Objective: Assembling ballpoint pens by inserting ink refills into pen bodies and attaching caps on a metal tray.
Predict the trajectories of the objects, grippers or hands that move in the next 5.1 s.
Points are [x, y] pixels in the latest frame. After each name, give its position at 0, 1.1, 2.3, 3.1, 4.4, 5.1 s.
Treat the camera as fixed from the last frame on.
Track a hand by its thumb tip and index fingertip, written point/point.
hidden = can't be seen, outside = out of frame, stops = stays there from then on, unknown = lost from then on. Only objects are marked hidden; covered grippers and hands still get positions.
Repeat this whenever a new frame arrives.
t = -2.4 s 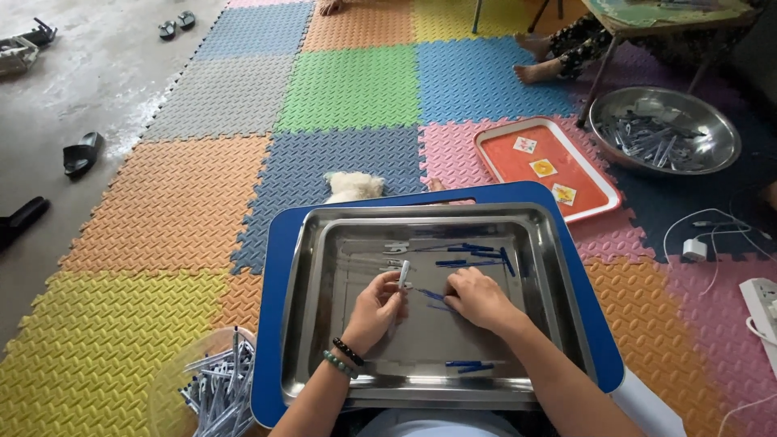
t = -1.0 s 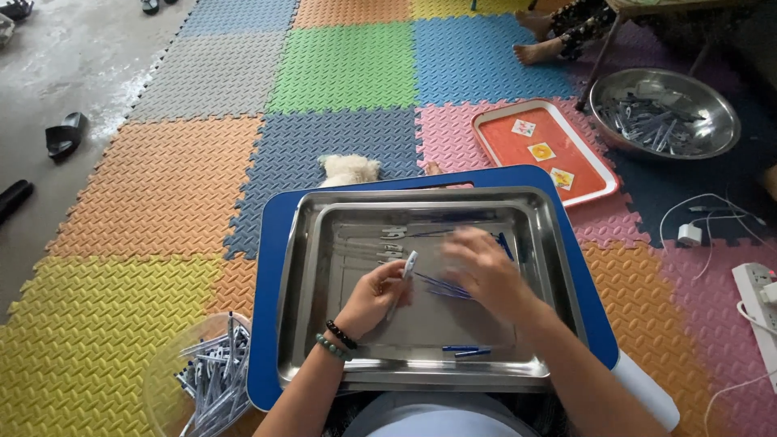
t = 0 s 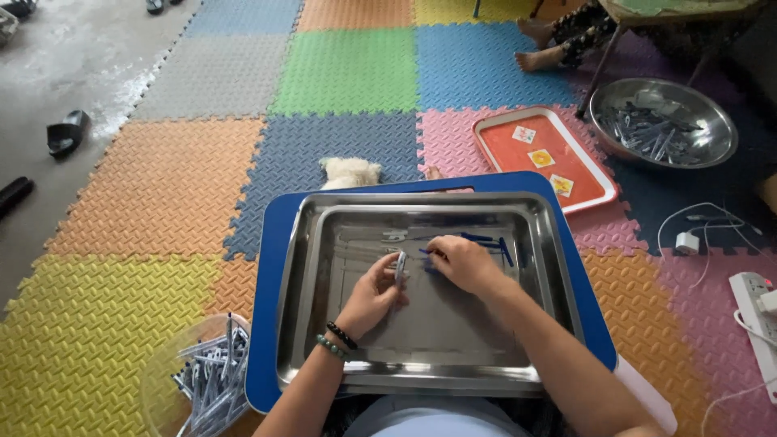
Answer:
clear pen body with white clip: [399, 272] [414, 285] [416, 285] [414, 271] [415, 208] [414, 221]
left hand: [398, 287]/[400, 254] [412, 304]/[417, 267] [414, 300]/[420, 287] [410, 285]/[414, 282] [408, 223]/[408, 218] [408, 239]/[408, 233]
right hand: [434, 258]/[432, 252] [427, 263]/[422, 244] [427, 256]/[421, 253] [432, 243]/[432, 252] [426, 181]/[428, 196] [422, 187]/[420, 209]

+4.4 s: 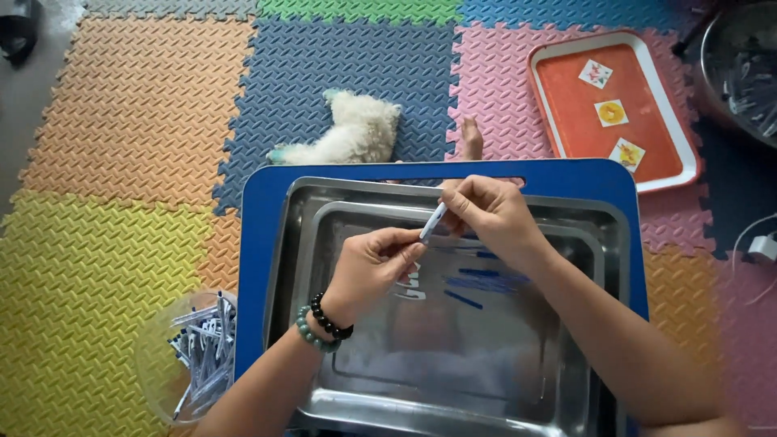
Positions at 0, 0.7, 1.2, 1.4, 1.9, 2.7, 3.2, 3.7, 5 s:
rectangular steel tray: [447, 316] [447, 316] [447, 316] [447, 316] [447, 316] [507, 318] [497, 303] [502, 329] [453, 348]
blue lap table: [253, 297] [253, 297] [253, 297] [253, 297] [253, 297] [311, 313] [299, 300] [286, 299] [257, 326]
clear pen body with white clip: [429, 228] [426, 241] [430, 240] [270, 246] hidden hidden hidden hidden hidden
clear pen body with white clip: hidden hidden hidden [458, 299] [458, 299] [458, 299] [458, 299] [458, 299] [417, 307]
left hand: [419, 249]/[420, 237] [417, 265]/[418, 253] [418, 267]/[425, 252] [276, 270]/[269, 246] [234, 347]/[245, 342] [309, 349]/[300, 337] [296, 317]/[287, 302] [288, 311]/[280, 292] [405, 318]/[410, 304]
right hand: [447, 193]/[448, 212] [442, 198]/[436, 223] [450, 198]/[441, 224] [509, 194]/[500, 209] [511, 204]/[514, 183] [734, 319]/[738, 301] [715, 305]/[720, 283] [758, 352]/[767, 329] [438, 379]/[450, 372]

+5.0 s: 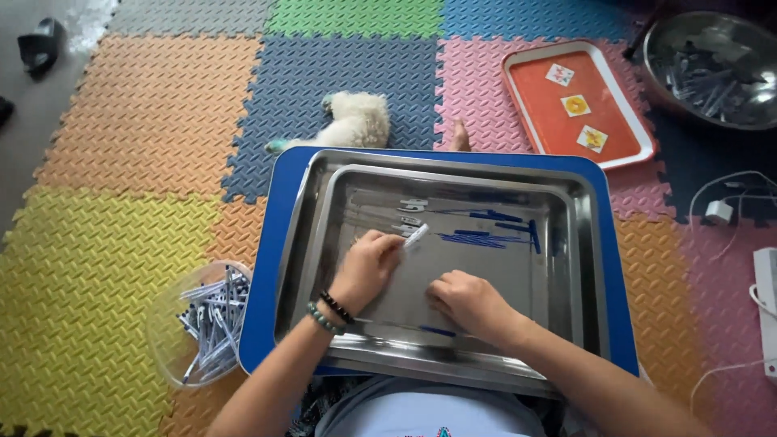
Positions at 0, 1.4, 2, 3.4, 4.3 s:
clear pen body with white clip: [410, 240] [425, 254] [421, 253] [424, 253] [421, 246]
left hand: [399, 256]/[403, 245] [421, 273]/[426, 263] [418, 273]/[423, 259] [419, 273]/[426, 259] [417, 262]/[424, 250]
right hand: [428, 305]/[438, 300] [474, 249]/[476, 236] [473, 239]/[479, 237] [471, 224]/[469, 218] [453, 220]/[443, 195]

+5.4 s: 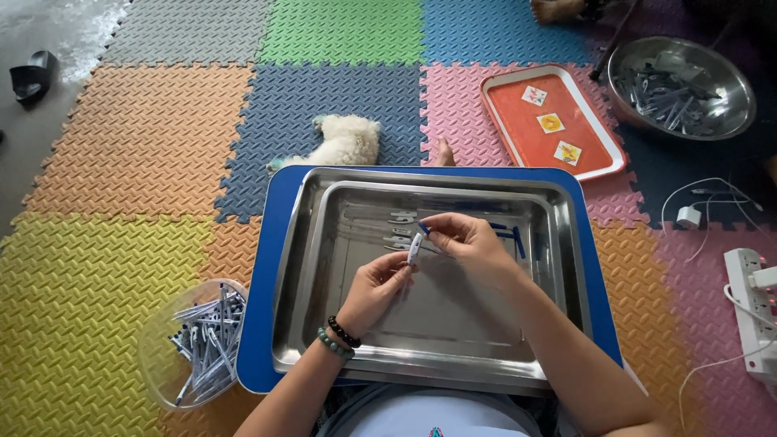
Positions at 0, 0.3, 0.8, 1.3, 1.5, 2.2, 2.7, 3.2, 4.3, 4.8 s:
clear pen body with white clip: [413, 251] [410, 249] [417, 256] [417, 254] [418, 254] [417, 255] [415, 241] [410, 232] [403, 249] [405, 250]
left hand: [408, 270]/[414, 256] [405, 267]/[410, 253] [411, 273]/[417, 261] [409, 272]/[415, 260] [407, 271]/[414, 261] [406, 271]/[414, 260] [398, 258]/[407, 246] [393, 248]/[403, 234] [390, 265]/[398, 251] [390, 267]/[399, 255]
right hand: [431, 237]/[424, 224] [434, 236]/[427, 230] [441, 220]/[439, 209] [440, 220]/[436, 215] [441, 222]/[434, 216] [440, 223]/[436, 219] [437, 221]/[434, 222] [431, 211]/[429, 224] [416, 218]/[435, 253] [420, 219]/[437, 250]

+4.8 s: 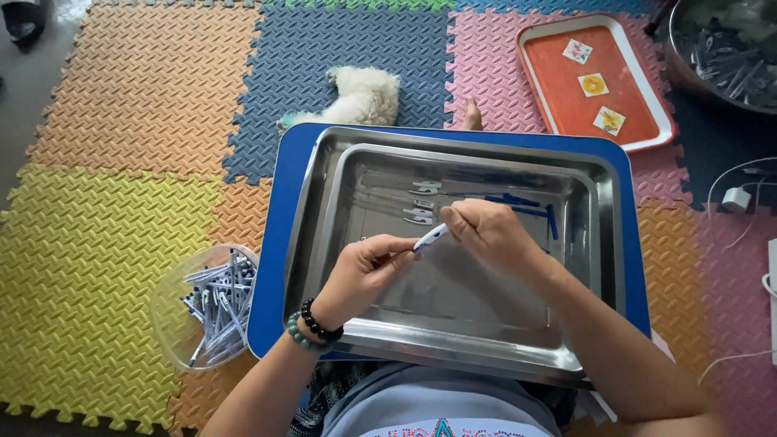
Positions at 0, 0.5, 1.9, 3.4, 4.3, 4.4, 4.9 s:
clear pen body with white clip: [427, 239] [428, 245] [432, 258] hidden hidden hidden hidden
clear pen body with white clip: [420, 204] [420, 204] [420, 204] [414, 209] [442, 242] [441, 242] [426, 232]
left hand: [411, 257]/[421, 244] [411, 263]/[423, 249] [412, 278]/[424, 265] [397, 219]/[405, 207] [441, 263]/[442, 248] [441, 262]/[441, 249] [428, 251]/[427, 238]
right hand: [447, 206]/[463, 240] [449, 208]/[460, 246] [456, 230]/[474, 255] [437, 228]/[446, 223] [460, 225]/[460, 218] [457, 229]/[456, 223] [480, 206]/[486, 201]

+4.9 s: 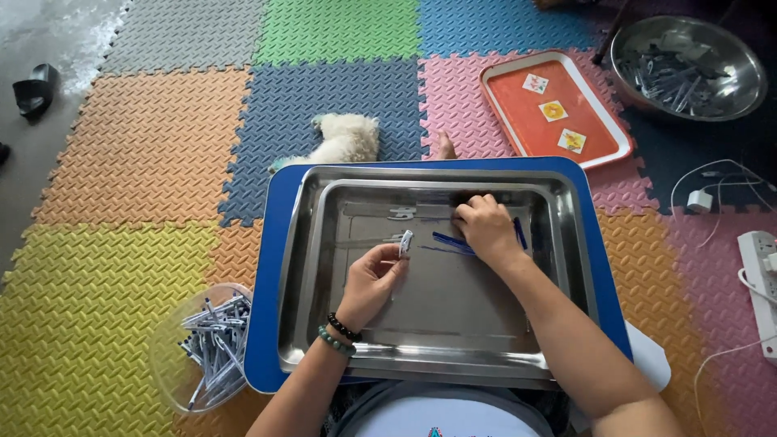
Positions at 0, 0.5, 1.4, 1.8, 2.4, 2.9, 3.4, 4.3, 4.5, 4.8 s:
clear pen body with white clip: [404, 246] [403, 249] [409, 252] [413, 259] [416, 261] [413, 256] [403, 247] [416, 257] stops
blue pen plunger cap: [448, 239] [448, 239] [448, 239] [448, 239] [448, 239] [448, 239] [444, 240] [431, 236] stops
right hand: [456, 222]/[460, 217] [458, 226]/[456, 219] [473, 203]/[466, 205] [473, 203]/[464, 202] [467, 206]/[458, 197] [461, 226]/[458, 218] [453, 240]/[455, 237] [439, 231]/[440, 222] [443, 227]/[441, 224] [440, 228]/[434, 229]

